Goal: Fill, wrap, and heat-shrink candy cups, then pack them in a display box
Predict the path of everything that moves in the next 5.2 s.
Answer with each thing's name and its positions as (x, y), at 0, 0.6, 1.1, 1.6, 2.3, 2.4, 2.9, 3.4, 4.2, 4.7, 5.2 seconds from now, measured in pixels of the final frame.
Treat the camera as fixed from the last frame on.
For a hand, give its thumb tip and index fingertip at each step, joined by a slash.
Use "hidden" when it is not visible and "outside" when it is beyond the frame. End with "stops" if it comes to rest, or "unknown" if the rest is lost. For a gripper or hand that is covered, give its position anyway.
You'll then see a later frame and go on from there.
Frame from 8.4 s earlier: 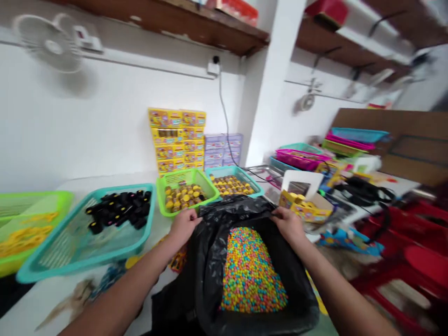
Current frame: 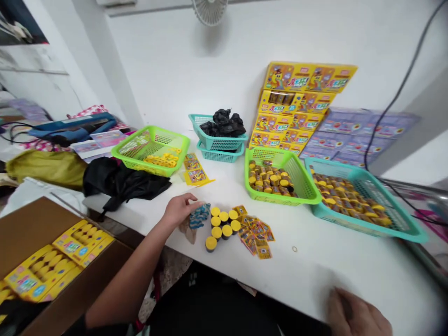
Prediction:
black candy cup with yellow lid: (235, 227) (235, 227) (235, 227) (235, 227) (235, 227) (235, 227) (235, 226) (244, 224) (240, 235) (242, 245) (243, 240)
yellow printed shrink sleeve: hidden hidden (260, 224) (260, 231) (231, 206) (218, 208) (212, 222) (217, 228) (233, 241) (236, 260) (239, 250)
left hand: (201, 203)/(197, 204) (209, 208)/(205, 214) (262, 224)/(259, 218) (264, 224)/(257, 229) (233, 205)/(227, 209) (222, 209)/(213, 211) (214, 226)/(203, 224) (218, 229)/(208, 228) (236, 249)/(233, 240) (244, 254)/(238, 249) (242, 242)/(245, 240)
right hand: (331, 292)/(331, 289) (256, 227)/(264, 229) (265, 227)/(265, 229) (267, 229)/(267, 230) (266, 226)/(270, 223) (266, 225)/(267, 224) (236, 230)/(236, 226) (240, 223)/(248, 223) (238, 235)/(250, 234) (241, 239)/(250, 237) (246, 249)/(245, 231)

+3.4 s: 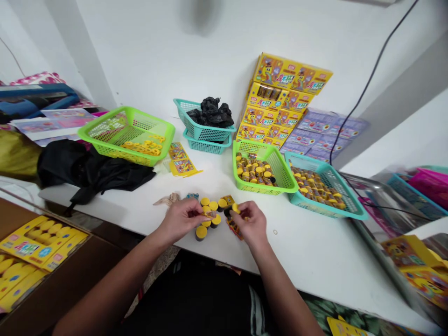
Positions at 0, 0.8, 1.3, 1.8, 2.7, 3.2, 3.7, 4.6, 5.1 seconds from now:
black candy cup with yellow lid: (234, 211) (233, 221) (236, 230) (237, 225) (244, 233) (248, 226) (249, 227) (252, 204) hidden
yellow printed shrink sleeve: (209, 216) (226, 227) (230, 243) (234, 234) (239, 230) (245, 223) (249, 223) (252, 207) hidden
left hand: (211, 217)/(201, 217) (229, 234)/(226, 226) (238, 237)/(231, 234) (236, 226)/(239, 225) (238, 220)/(241, 222) (245, 215)/(247, 215) (248, 215)/(252, 219) (228, 210)/(234, 215) (193, 207)/(189, 209)
right hand: (231, 210)/(238, 210) (232, 221)/(243, 219) (235, 224)/(243, 221) (240, 233)/(239, 216) (238, 238)/(241, 225) (247, 236)/(253, 221) (250, 233)/(252, 218) (252, 206)/(254, 200) (278, 178)/(283, 180)

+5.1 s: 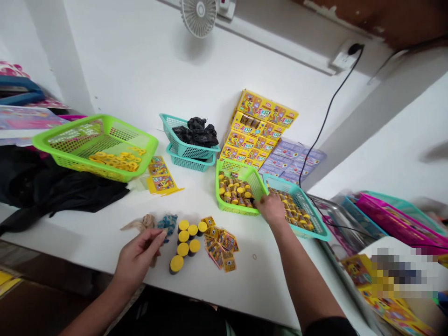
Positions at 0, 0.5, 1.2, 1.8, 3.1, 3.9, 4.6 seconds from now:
yellow printed shrink sleeve: hidden hidden hidden hidden (230, 247) (203, 245) (181, 246)
left hand: (170, 234)/(166, 236) (168, 236)/(166, 242) (170, 238)/(168, 244) (163, 227)/(159, 236) (228, 236)/(225, 245) (204, 243)/(197, 250) (183, 250)/(174, 251)
right hand: (257, 200)/(262, 202) (246, 197)/(249, 195) (241, 172)/(247, 174) (238, 236)/(241, 242) (230, 245)/(237, 253) (198, 255)/(203, 254) (206, 228)/(208, 222)

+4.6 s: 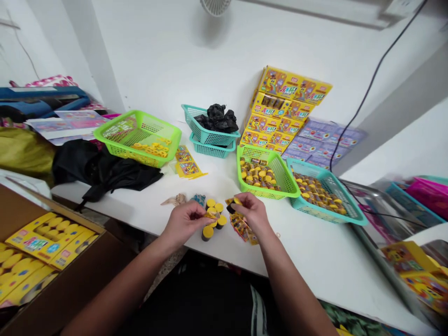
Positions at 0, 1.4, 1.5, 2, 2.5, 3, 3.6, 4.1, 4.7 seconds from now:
black candy cup with yellow lid: (234, 204) (236, 224) (237, 225) (237, 224) (239, 225) (245, 225) stops
yellow printed shrink sleeve: (212, 217) (230, 240) (230, 244) (231, 233) (233, 231) (242, 221) stops
left hand: (214, 219)/(206, 220) (237, 233)/(231, 230) (239, 234)/(230, 233) (233, 219)/(235, 221) (235, 219)/(238, 221) (242, 215)/(241, 212) (239, 211)/(244, 213) (241, 211)/(246, 212) (247, 215)/(245, 216)
right hand: (232, 204)/(233, 200) (233, 223)/(237, 221) (236, 223)/(240, 221) (235, 229)/(236, 222) (236, 230)/(234, 219) (244, 229)/(246, 215) (244, 229)/(245, 217) (248, 230)/(253, 216) (247, 230)/(247, 223)

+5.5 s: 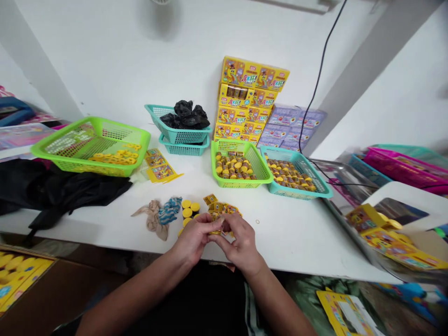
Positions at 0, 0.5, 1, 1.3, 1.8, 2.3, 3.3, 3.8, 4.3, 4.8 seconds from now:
black candy cup with yellow lid: (217, 228) (218, 221) (217, 222) (219, 218) (221, 220) (220, 221) (219, 221) (220, 222) (225, 220) (226, 222)
yellow printed shrink sleeve: (218, 224) (218, 217) (216, 218) (219, 214) (221, 217) (220, 217) (217, 219) (218, 219) (222, 217) (225, 219)
left hand: (225, 222)/(218, 222) (217, 207)/(219, 210) (218, 209)/(219, 214) (218, 208)/(220, 213) (220, 210)/(222, 214) (222, 213)/(224, 218) (220, 211)/(214, 213) (218, 209)/(214, 214) (219, 209)/(222, 211) (222, 211)/(225, 212)
right hand: (212, 235)/(218, 218) (220, 227)/(219, 213) (221, 228)/(217, 217) (222, 226)/(221, 213) (224, 225)/(223, 215) (224, 226)/(220, 219) (219, 229)/(222, 217) (222, 228)/(219, 214) (223, 228)/(226, 213) (227, 226)/(226, 214)

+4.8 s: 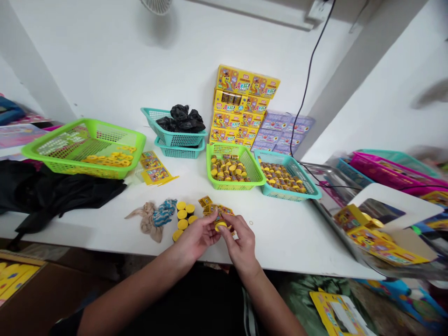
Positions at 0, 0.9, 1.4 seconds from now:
right hand: (221, 227)/(220, 215) (223, 229)/(221, 219) (224, 231)/(221, 225)

